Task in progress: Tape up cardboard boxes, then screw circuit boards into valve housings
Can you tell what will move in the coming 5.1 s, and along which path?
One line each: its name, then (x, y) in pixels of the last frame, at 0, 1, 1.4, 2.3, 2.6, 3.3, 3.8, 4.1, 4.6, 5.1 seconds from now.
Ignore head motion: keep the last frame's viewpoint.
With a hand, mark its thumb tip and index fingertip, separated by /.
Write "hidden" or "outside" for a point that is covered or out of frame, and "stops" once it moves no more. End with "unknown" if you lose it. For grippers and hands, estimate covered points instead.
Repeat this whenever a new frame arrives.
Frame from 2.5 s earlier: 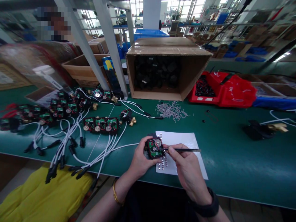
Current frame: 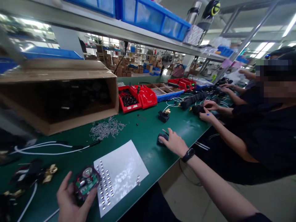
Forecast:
black valve housing with brass fitting and white cable: (86, 184) (106, 186) (94, 188) (88, 183) (89, 172) (106, 163) (106, 163) (106, 163) (105, 164) (106, 167)
black tweezers: hidden (115, 164) (108, 168) (108, 168) (113, 149) (119, 126) (125, 129) (123, 145) (119, 145) (117, 153)
black plastic cover: (162, 139) (113, 177) (101, 181) (91, 181) (91, 178) hidden hidden hidden hidden hidden
left hand: (97, 181)/(75, 170) (114, 193)/(104, 171) (106, 191)/(96, 172) (72, 186)/(77, 173) (95, 180)/(84, 167) (87, 138)/(88, 140) (97, 128)/(97, 129) (73, 168)/(76, 164) (97, 153)/(98, 153) (103, 157)/(106, 155)
right hand: (160, 137)/(166, 129) (111, 174)/(107, 169) (95, 191)/(100, 172) (91, 186)/(94, 179) (108, 169)/(96, 169) (119, 132)/(118, 132) (121, 135)/(120, 136) (118, 154)/(117, 151) (116, 153)/(115, 153) (117, 156)/(115, 158)

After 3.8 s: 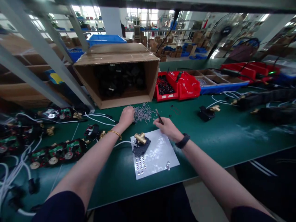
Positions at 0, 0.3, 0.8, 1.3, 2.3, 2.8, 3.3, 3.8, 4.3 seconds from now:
black tweezers: (160, 118) (157, 134) (153, 132) (150, 139) (154, 115) (183, 142) (161, 156) (144, 152) (146, 149)
left hand: (134, 111)/(134, 112) (120, 141)/(121, 138) (134, 133)/(134, 133) (138, 137)/(140, 137) (138, 137)/(142, 137) (135, 159)/(129, 147) (140, 164)/(136, 154) (134, 119)/(135, 118) (136, 114)/(136, 115)
right hand: (156, 123)/(154, 124) (152, 140)/(151, 137) (150, 138)/(149, 139) (150, 142)/(148, 143) (154, 121)/(154, 121) (173, 147)/(173, 145) (152, 157)/(152, 157) (153, 157)/(147, 157) (153, 159)/(147, 138)

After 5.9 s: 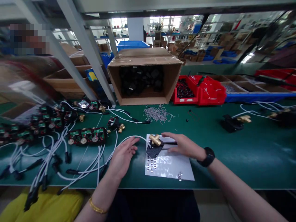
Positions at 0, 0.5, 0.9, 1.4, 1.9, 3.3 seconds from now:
black valve housing with brass fitting and white cable: (154, 147) (155, 147) (212, 131) (231, 128) (228, 126) (228, 126)
black tweezers: (169, 143) hidden hidden hidden (188, 186) (181, 171)
left hand: (131, 141)/(135, 138) (128, 147)/(133, 148) (224, 97)/(221, 91) (165, 146)/(164, 146) (171, 183)/(176, 173) (175, 178)/(178, 176)
right hand: (169, 151)/(162, 135) (157, 157)/(152, 142) (206, 138)/(213, 129) (226, 130)/(240, 126) (184, 185)/(183, 168) (187, 178)/(184, 177)

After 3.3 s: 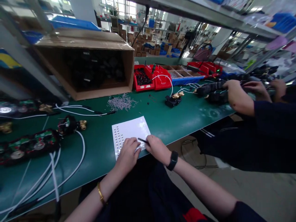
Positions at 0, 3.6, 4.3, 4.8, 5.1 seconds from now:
black valve housing with brass fitting and white cable: (69, 126) (69, 126) (80, 122) (103, 139) (106, 142)
black tweezers: (144, 141) (143, 92) (68, 110) (113, 128) (120, 134)
white sticker sheet: (132, 137) hidden (129, 123) stops
right hand: (148, 145)/(146, 144) (144, 93)/(145, 93) (59, 115)/(65, 117) (99, 136)/(105, 133) (107, 140)/(110, 137)

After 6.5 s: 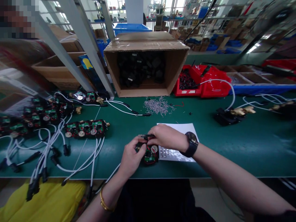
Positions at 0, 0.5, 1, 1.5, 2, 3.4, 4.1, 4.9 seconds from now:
black valve housing with brass fitting and white cable: (149, 152) (147, 148) (148, 148) (144, 148) (156, 159) (150, 153) (146, 144) (146, 144)
black tweezers: (162, 140) (159, 143) (161, 149) (180, 146) (199, 143) (180, 143) (168, 146) (169, 145)
left hand: (146, 144)/(147, 143) (141, 145)/(142, 137) (143, 157)/(139, 135) (151, 157)/(141, 137) (162, 175)/(162, 145) (157, 163)/(156, 141) (153, 156)/(141, 136) (153, 155)/(140, 136)
right hand: (149, 143)/(152, 143) (153, 145)/(151, 149) (149, 156)/(145, 146) unknown

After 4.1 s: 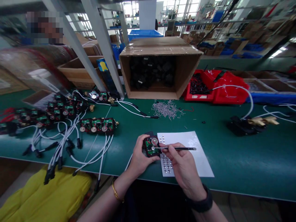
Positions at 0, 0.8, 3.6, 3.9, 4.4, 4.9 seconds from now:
black valve housing with brass fitting and white cable: (152, 146) (152, 145) (148, 135) (150, 138) (167, 152) (158, 148)
black tweezers: (177, 149) (178, 148) hidden hidden (182, 141) (171, 143)
black plastic cover: hidden hidden (193, 137) (191, 153) (178, 152) (165, 148)
left hand: (161, 158)/(149, 137) (160, 157)/(148, 136) (149, 142)/(142, 129) (154, 144)/(147, 131) (171, 165)/(168, 141) (164, 161)/(159, 138)
right hand: (171, 146)/(171, 147) (167, 146)/(168, 146) (202, 142)/(194, 132) (192, 161)/(190, 142) (180, 147)/(173, 141) (163, 153)/(161, 146)

